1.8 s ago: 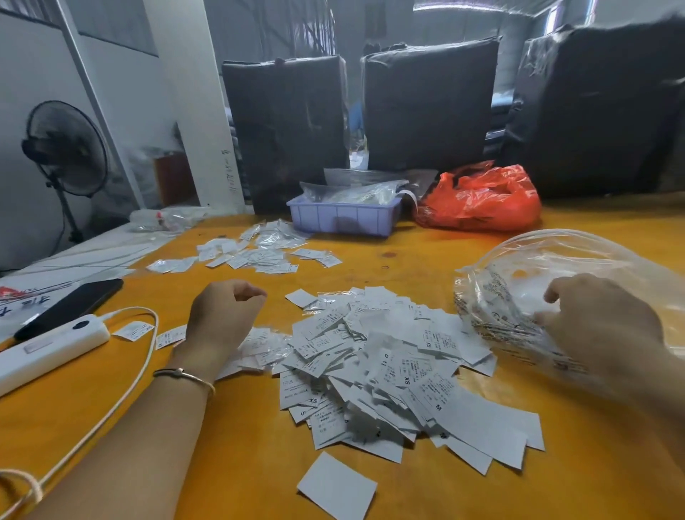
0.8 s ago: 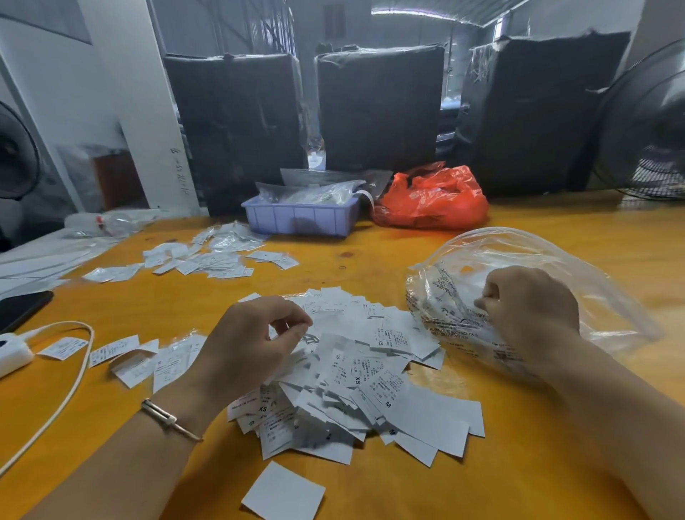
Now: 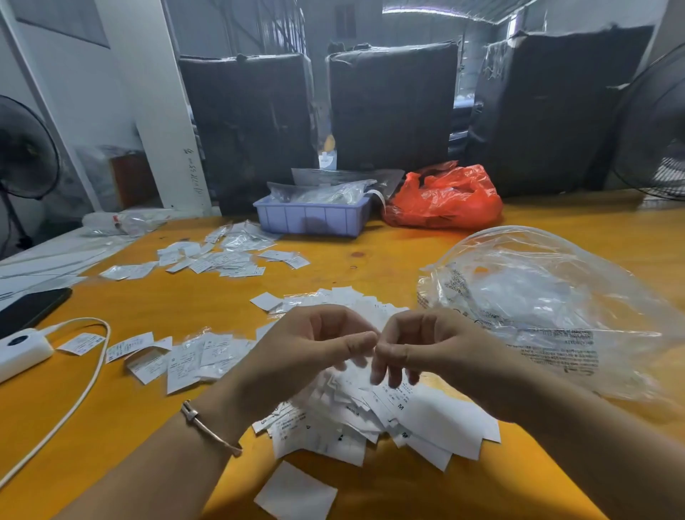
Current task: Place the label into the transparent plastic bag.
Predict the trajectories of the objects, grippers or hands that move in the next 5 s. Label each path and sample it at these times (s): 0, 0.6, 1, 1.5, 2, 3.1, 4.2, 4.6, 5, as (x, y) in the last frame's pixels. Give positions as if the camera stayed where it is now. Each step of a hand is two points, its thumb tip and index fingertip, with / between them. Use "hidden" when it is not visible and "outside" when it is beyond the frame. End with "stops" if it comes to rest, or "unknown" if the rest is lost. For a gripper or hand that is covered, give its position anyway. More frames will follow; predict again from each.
small clear plastic pouch: (369, 356) (350, 329) (352, 331) (351, 338) (363, 357) (366, 355) (369, 356) (370, 360) (369, 353)
white printed label: hidden (430, 414) (434, 417) (391, 318) (405, 279) (383, 336) (392, 307) (390, 304) (382, 316)
left hand: (375, 332)/(378, 337) (351, 335)/(338, 337) (354, 338)/(342, 339) (350, 331)/(351, 337) (363, 335)/(363, 344) (366, 345)/(365, 352) (368, 343)/(368, 352) (370, 349)/(369, 354) (367, 342)/(369, 354)
right hand: (376, 348)/(380, 363) (385, 406)/(400, 369) (387, 394)/(401, 363) (404, 318)/(413, 319) (416, 292)/(424, 271) (395, 321)/(389, 321) (408, 299)/(412, 304) (404, 298)/(409, 305) (398, 308)/(400, 314)

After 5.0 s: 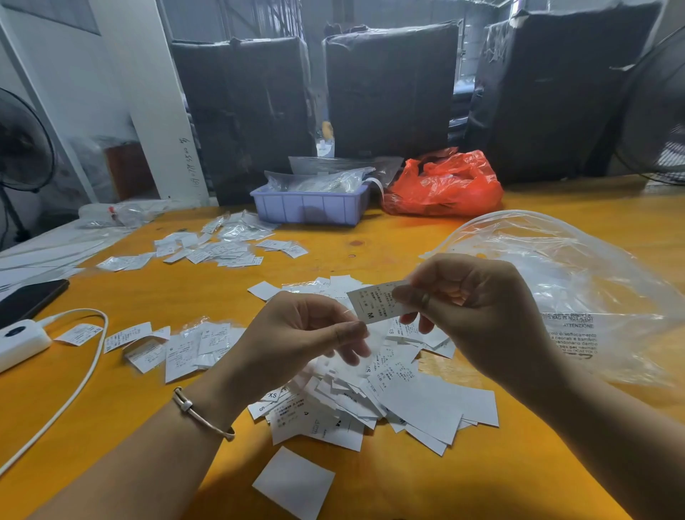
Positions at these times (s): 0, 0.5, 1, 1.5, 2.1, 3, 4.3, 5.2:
small clear plastic pouch: (366, 339) (368, 346) (368, 348) (369, 351) (368, 343) (368, 326) (374, 325) (373, 331)
white printed label: (379, 301) (387, 286) (386, 289) (385, 291) (380, 304) (395, 288) (413, 253) (390, 307)
left hand: (364, 328)/(366, 340) (365, 337)/(367, 339) (364, 340)/(368, 339) (366, 343)/(371, 343) (363, 339)/(364, 340) (362, 328)/(363, 325) (364, 336)/(370, 326) (362, 330)/(369, 332)
right hand: (395, 294)/(398, 300) (402, 278)/(408, 286) (404, 279)/(406, 288) (403, 279)/(406, 291) (393, 295)/(397, 303) (403, 291)/(387, 294) (436, 264)/(415, 248) (418, 295)/(385, 280)

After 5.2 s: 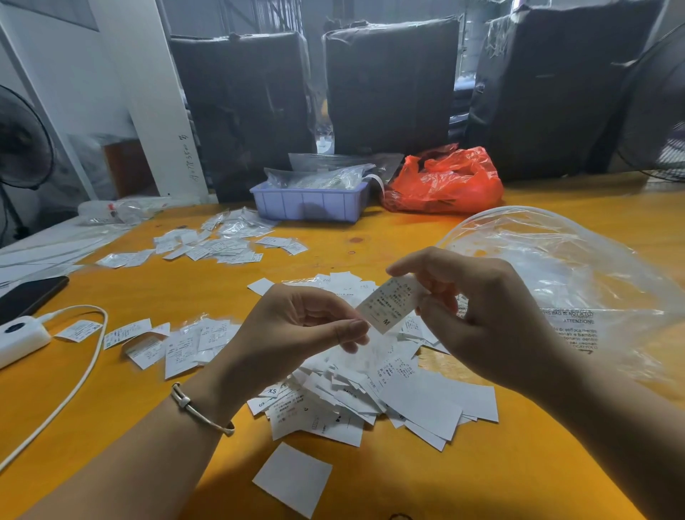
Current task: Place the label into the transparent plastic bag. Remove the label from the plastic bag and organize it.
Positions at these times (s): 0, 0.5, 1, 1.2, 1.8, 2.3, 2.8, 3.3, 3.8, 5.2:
small clear plastic pouch: (372, 327) (368, 325) (350, 325) (349, 324) (357, 345) (288, 313) (201, 334) hidden hidden (206, 334)
white printed label: (390, 302) (369, 322) (350, 325) (349, 325) (357, 348) (288, 314) (196, 336) hidden hidden (206, 334)
left hand: (362, 326)/(369, 328) (363, 325)/(367, 328) (355, 311)/(362, 310) (356, 310)/(363, 310) (366, 319)/(371, 313) (299, 289)/(297, 292) (203, 315)/(206, 319) (306, 308)/(311, 300) (316, 314)/(324, 309) (364, 324)/(363, 323)
right hand: (418, 291)/(385, 276) (378, 312)/(360, 262) (368, 333)/(357, 262) (368, 334)/(352, 304) (375, 317)/(380, 329) (371, 320)/(373, 309) (379, 328)/(379, 320) (481, 290)/(504, 281) (517, 273)/(518, 283) (383, 317)/(385, 292)

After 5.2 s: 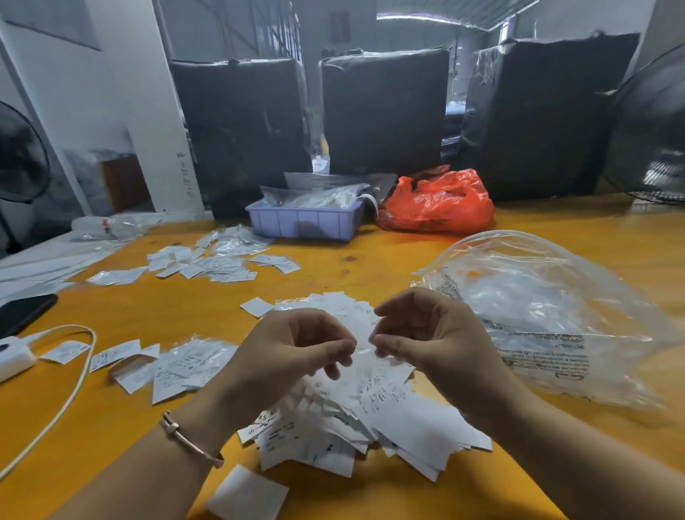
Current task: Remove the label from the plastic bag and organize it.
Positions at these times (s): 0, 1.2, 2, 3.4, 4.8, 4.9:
small clear plastic pouch: (363, 337) (345, 337) (346, 339) (341, 343) (334, 332) (334, 329)
white printed label: hidden (401, 429) (421, 408) (403, 320) (416, 312) (409, 319)
left hand: (355, 349)/(354, 348) (334, 344)/(336, 351) (332, 343)/(336, 339) (339, 331)/(342, 339) (329, 319)/(342, 325) (325, 313)/(340, 320)
right hand: (374, 342)/(376, 316) (377, 412)/(394, 396) (382, 365)/(399, 355) (397, 318)/(392, 319) (403, 300)/(403, 314) (400, 307)/(400, 321)

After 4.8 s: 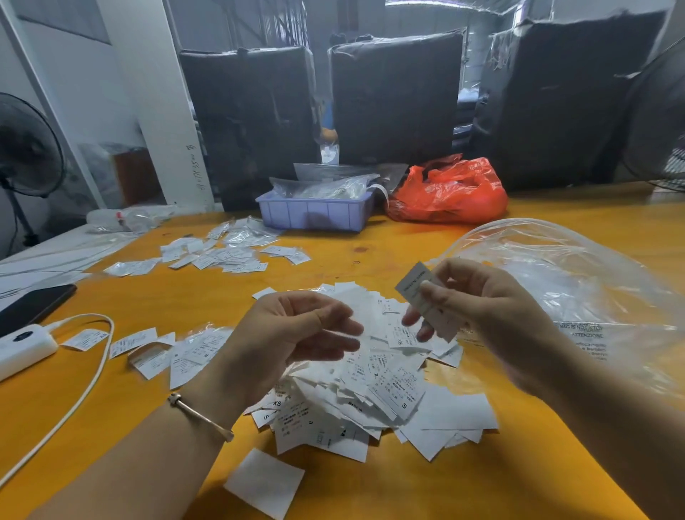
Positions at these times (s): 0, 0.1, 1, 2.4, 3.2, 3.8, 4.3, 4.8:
small clear plastic pouch: (349, 319) (350, 316) (357, 324) (349, 323) (353, 339) (261, 309) (210, 352) (203, 349)
white printed label: (431, 300) (424, 307) (415, 332) (347, 323) (353, 339) (260, 310) (209, 354) (204, 351)
left hand: (344, 307)/(357, 313) (340, 300)/(355, 308) (353, 309)/(365, 316) (360, 316)/(364, 311) (364, 320)/(368, 325) (258, 280)/(262, 276) (226, 321)/(225, 318) (312, 321)/(314, 319)
right hand: (419, 288)/(418, 302) (415, 294)/(415, 308) (395, 318)/(403, 336) (384, 321)/(383, 319) (384, 338)/(385, 318) (393, 326)/(386, 315) (388, 340)/(380, 335) (486, 298)/(504, 287)

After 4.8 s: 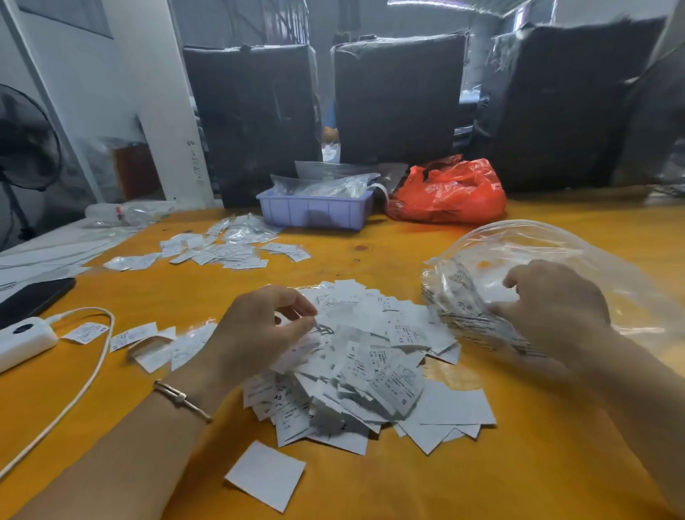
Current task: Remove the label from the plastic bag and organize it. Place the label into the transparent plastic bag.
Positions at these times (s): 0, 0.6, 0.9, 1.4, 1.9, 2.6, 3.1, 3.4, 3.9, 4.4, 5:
small clear plastic pouch: hidden hidden (507, 284) (503, 273) (411, 305) (358, 332) (364, 326) (359, 323) (361, 321) (360, 305) (367, 312)
white printed label: hidden hidden hidden hidden hidden hidden hidden (420, 378) (421, 376) (414, 313) (403, 329)
left hand: (314, 317)/(317, 315) (316, 319)/(324, 319) (321, 320)/(328, 320) (323, 321)/(331, 321) (327, 319)/(335, 318) (358, 322)/(360, 300) (340, 325)/(345, 309) (342, 332)/(351, 309) (340, 332)/(347, 308) (339, 305)/(346, 279) (363, 320)/(365, 281)
right hand: (486, 297)/(504, 286) (522, 289)/(516, 290) (530, 284)/(514, 276) (514, 250)/(517, 247) (424, 294)/(427, 306) (347, 331)/(354, 343) (403, 346)/(394, 336) (402, 399)/(394, 362) (406, 397)/(402, 361) (409, 319)/(397, 287) (389, 317)/(387, 334)

